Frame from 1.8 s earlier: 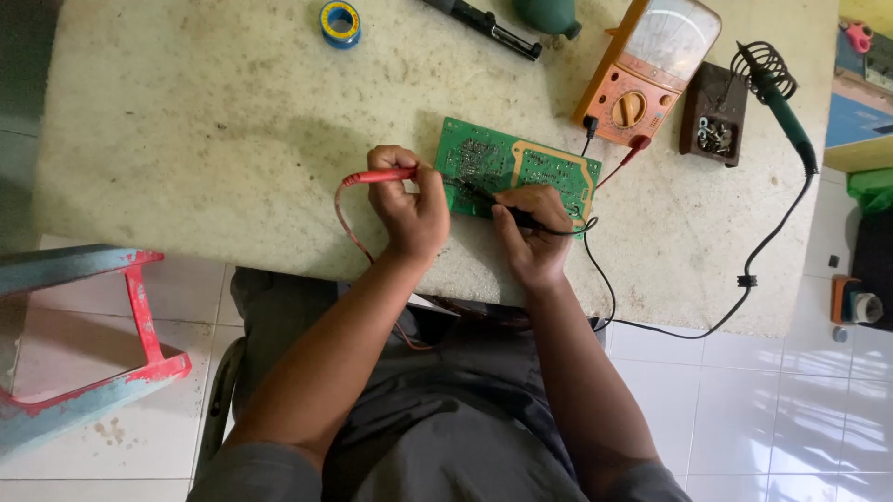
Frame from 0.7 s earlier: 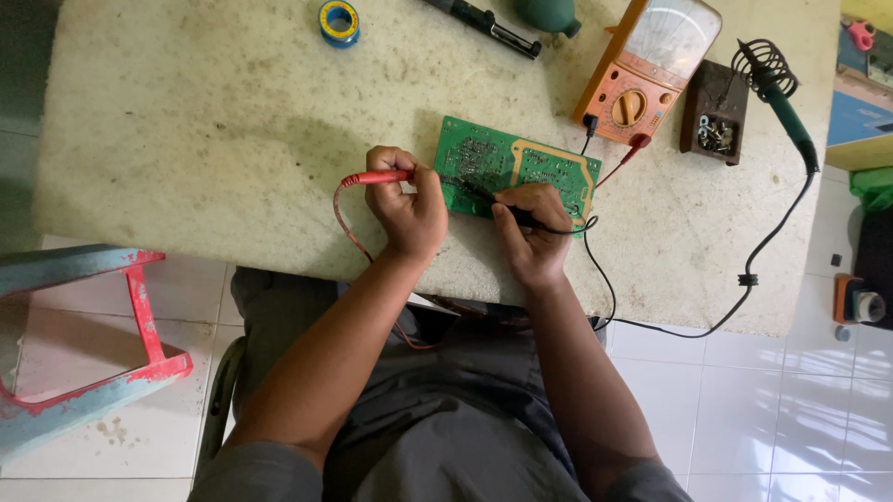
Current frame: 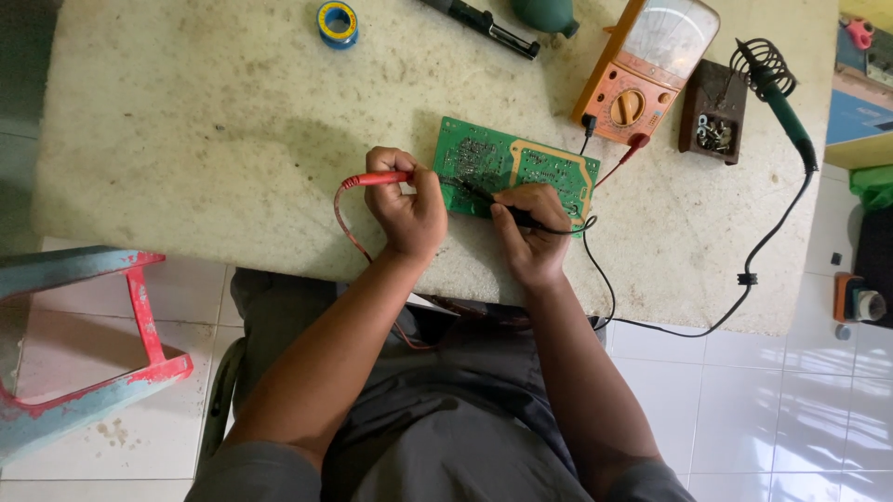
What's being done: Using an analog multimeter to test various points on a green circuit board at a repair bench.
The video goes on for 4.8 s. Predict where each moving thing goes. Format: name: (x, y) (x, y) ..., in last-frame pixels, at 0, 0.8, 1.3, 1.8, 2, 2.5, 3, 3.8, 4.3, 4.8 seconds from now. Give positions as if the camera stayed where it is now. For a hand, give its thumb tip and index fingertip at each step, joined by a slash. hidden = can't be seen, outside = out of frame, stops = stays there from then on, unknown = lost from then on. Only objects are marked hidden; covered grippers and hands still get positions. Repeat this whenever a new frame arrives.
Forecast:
black multimeter probe: (504, 208) (505, 210) (504, 210) (504, 211) (504, 211) (505, 211) (505, 211) (504, 210) (525, 188) (513, 179)
right hand: (491, 205)/(496, 201) (491, 209)/(498, 204) (488, 208)/(494, 204) (490, 207)/(496, 201) (490, 207)/(495, 201) (491, 206)/(495, 202) (492, 206)/(496, 202) (489, 207)/(493, 202) (519, 187)/(525, 184) (506, 164)/(507, 175)

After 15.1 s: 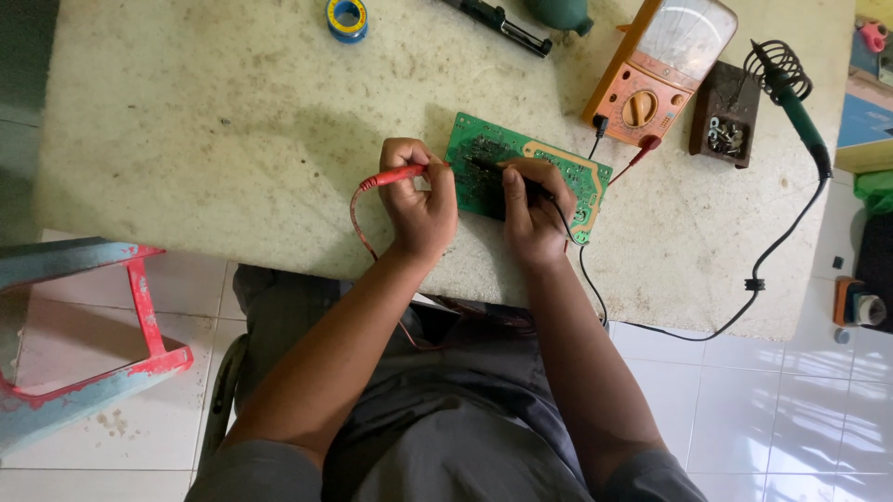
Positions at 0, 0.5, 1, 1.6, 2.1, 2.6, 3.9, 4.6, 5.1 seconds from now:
left hand: (432, 158)/(424, 168) (430, 156)/(422, 166) (429, 148)/(416, 155) (431, 144)/(417, 150) (431, 144)/(422, 154) (429, 145)/(417, 153) (433, 145)/(425, 153) stops

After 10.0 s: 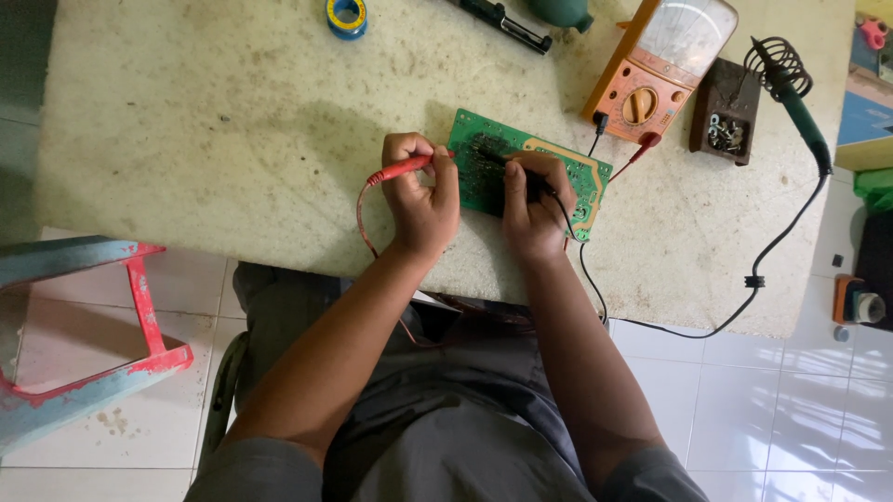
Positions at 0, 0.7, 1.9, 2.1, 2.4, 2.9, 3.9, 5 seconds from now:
right hand: (514, 164)/(517, 165) (495, 173)/(507, 179) stops

